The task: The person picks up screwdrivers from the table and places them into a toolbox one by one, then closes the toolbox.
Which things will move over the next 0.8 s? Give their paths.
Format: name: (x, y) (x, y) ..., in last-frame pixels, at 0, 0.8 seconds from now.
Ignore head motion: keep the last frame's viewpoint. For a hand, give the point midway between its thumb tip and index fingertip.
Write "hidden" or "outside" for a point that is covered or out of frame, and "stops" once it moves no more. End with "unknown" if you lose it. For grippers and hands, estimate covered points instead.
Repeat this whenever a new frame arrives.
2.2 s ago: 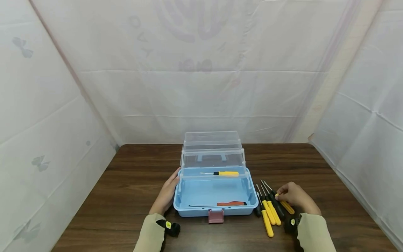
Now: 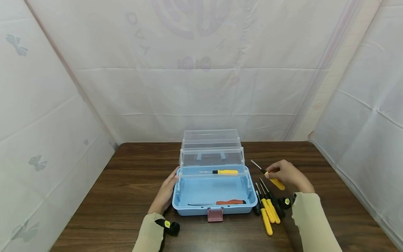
yellow-handled screwdriver: (270, 176) (261, 167)
right hand: (262, 176) (253, 166)

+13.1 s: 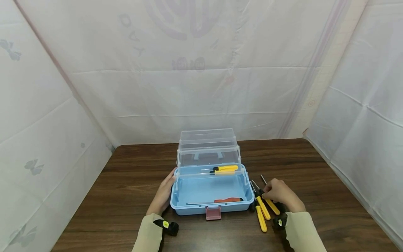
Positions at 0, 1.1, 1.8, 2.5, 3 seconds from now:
yellow-handled screwdriver: (267, 200) (265, 192) (264, 184) (260, 177) (257, 174)
right hand: (259, 197) (259, 190) (258, 183) (253, 177) (249, 171)

